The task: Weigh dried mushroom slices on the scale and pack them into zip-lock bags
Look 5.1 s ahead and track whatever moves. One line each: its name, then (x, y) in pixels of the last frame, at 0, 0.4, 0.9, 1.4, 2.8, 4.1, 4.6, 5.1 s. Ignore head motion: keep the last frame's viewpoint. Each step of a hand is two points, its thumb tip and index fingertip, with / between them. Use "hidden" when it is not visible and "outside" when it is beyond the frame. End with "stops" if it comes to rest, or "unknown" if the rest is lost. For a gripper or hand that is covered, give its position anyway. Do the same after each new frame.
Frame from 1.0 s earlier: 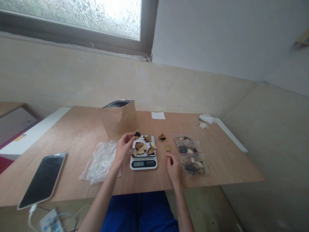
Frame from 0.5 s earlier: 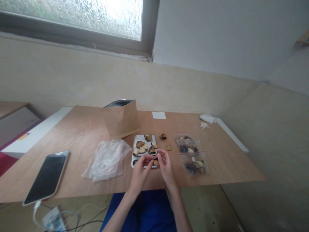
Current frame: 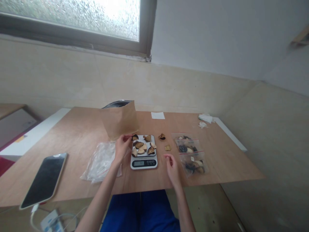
clear zip-lock bag: (104, 160) (104, 160) (104, 160) (104, 160) (104, 160) (104, 160) (104, 160) (110, 155)
small pale dried mushroom slice: (135, 153) (135, 153) (135, 153) (135, 153) (134, 150) (163, 143) stops
left hand: (132, 137)/(132, 136) (133, 137)/(134, 136) (135, 138)/(137, 137) (128, 141)/(130, 140) (123, 159)/(122, 151) (123, 159)/(122, 151) (123, 159)/(122, 151) (120, 158)/(118, 152)
right hand: (168, 156)/(164, 156) (170, 159)/(166, 158) (170, 159)/(165, 160) (169, 159)/(165, 160) (131, 156)/(127, 154) (167, 148)/(168, 145) (168, 149)/(167, 147) (169, 150)/(168, 148)

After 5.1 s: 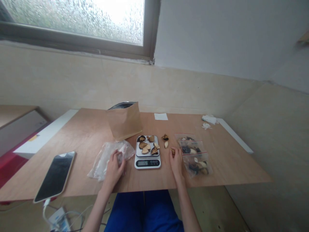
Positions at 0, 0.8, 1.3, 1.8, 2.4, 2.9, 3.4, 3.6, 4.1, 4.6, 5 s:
clear zip-lock bag: (116, 153) (115, 156) (129, 151) (121, 149) (128, 151) (129, 152) (132, 151) (132, 152) (129, 152) stops
tan squarish dried mushroom slice: (173, 151) (169, 149) (165, 147) stops
brown and white dried mushroom slice: (154, 150) (154, 150) (154, 150) (154, 150) (154, 150) (155, 148) (154, 145) (142, 144) (130, 149) stops
left hand: (123, 158)/(122, 152) (115, 159)/(114, 160) (127, 155)/(125, 157) (118, 145)/(117, 149) (126, 145)/(125, 151) (127, 146)/(127, 152) (130, 146)/(131, 151) (132, 147)/(132, 151) (126, 147)/(126, 153) stops
right hand: (172, 150)/(170, 149) (163, 143)/(164, 136) (138, 151)/(137, 147) (171, 148)/(169, 148) (151, 150)/(154, 142) (153, 148)/(154, 143) (148, 145)/(150, 139) (137, 146)/(142, 138) (143, 148)/(142, 142) (144, 148)/(140, 146) (143, 148)/(141, 149)

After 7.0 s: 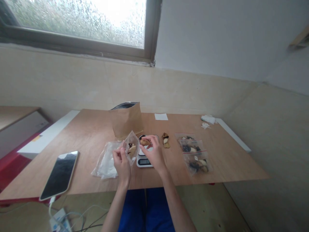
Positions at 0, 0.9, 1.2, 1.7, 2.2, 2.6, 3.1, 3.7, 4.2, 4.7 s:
clear zip-lock bag: (131, 148) (131, 150) (130, 150) (133, 153) (135, 152) (134, 151) (135, 153) (137, 148) (145, 158) (145, 162)
olive-brown dried mushroom slice: (152, 138) (152, 138) (152, 138) (152, 138) (151, 137) (152, 139) (137, 144) hidden hidden hidden
left hand: (123, 148)/(124, 152) (120, 148)/(122, 154) (119, 149)/(121, 153) (125, 147)/(126, 153) (126, 148)/(126, 153) (125, 147)/(125, 154) (132, 149)/(132, 153) (127, 150)/(131, 150) (131, 148)/(131, 144) (128, 149)/(133, 155)
right hand: (142, 146)/(142, 140) (142, 142)/(137, 141) (143, 142)/(138, 141) (136, 138)/(137, 133) (150, 137)/(148, 134) (151, 140)/(150, 136) (138, 147)/(135, 142) (136, 157)/(142, 141) (157, 146)/(147, 151) (163, 148)/(152, 151)

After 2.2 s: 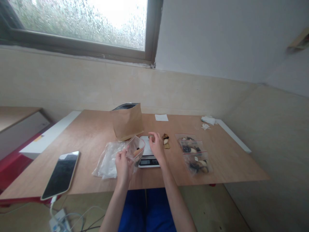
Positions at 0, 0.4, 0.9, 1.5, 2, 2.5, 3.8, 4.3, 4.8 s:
clear zip-lock bag: (135, 152) (135, 152) (136, 154) (137, 148) (145, 159) (145, 162) (151, 159) stops
olive-brown dried mushroom slice: (152, 138) (152, 140) (138, 144) hidden hidden hidden hidden hidden hidden
left hand: (126, 148)/(126, 153) (126, 148)/(126, 154) (132, 149)/(132, 153) (128, 150)/(132, 150) (131, 148)/(132, 145) (129, 149)/(134, 156) (134, 150)/(137, 149) (132, 150)/(135, 153) (136, 150)/(137, 152)
right hand: (151, 138)/(148, 134) (151, 141)/(150, 137) (139, 147)/(135, 143) (137, 158)/(143, 142) (157, 147)/(148, 152) (163, 149)/(152, 151) (174, 144)/(166, 150) (175, 145)/(166, 150) (165, 146)/(162, 148)

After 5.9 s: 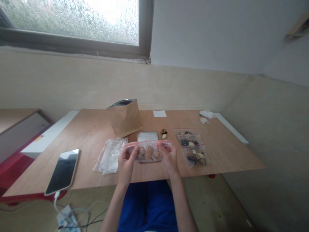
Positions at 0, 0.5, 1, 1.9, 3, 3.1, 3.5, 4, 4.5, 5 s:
clear zip-lock bag: (148, 152) (148, 154) (147, 154) (147, 155) (146, 155) (146, 155) (147, 156) (159, 163) (199, 163) (193, 160)
left hand: (137, 147)/(137, 146) (136, 148)/(136, 147) (140, 148)/(140, 147) (143, 150)/(144, 151) (145, 150)/(144, 150) (145, 149)/(144, 150) (143, 148)/(144, 150) unknown
right hand: (158, 143)/(157, 143) (158, 144)/(156, 145) (155, 147)/(155, 147) (152, 147)/(151, 147) (148, 148)/(148, 149) (148, 148)/(149, 149) (153, 145)/(148, 149) (179, 145)/(168, 153) (213, 150)/(212, 154) (199, 153)/(202, 151)

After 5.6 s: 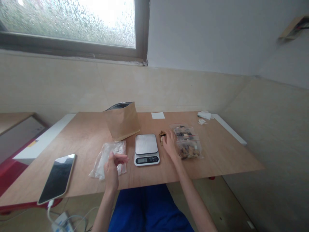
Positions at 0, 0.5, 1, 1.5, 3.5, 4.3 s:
brown kraft paper pouch: (123, 121) (123, 121) (123, 121) (123, 121) (130, 139) (129, 138)
dark curled dried mushroom slice: (162, 134) (161, 136) (163, 136) (142, 136) (149, 138) (149, 138)
left hand: (113, 153)/(126, 158) (107, 155)/(120, 159) (108, 155)/(121, 160) (110, 151)/(122, 157) (126, 151)/(127, 149) (124, 148)/(124, 146)
right hand: (166, 136)/(166, 132) (161, 138)/(160, 137) (162, 134)/(161, 135) (141, 136)/(140, 136) (119, 140)/(120, 137) (130, 150)/(125, 147)

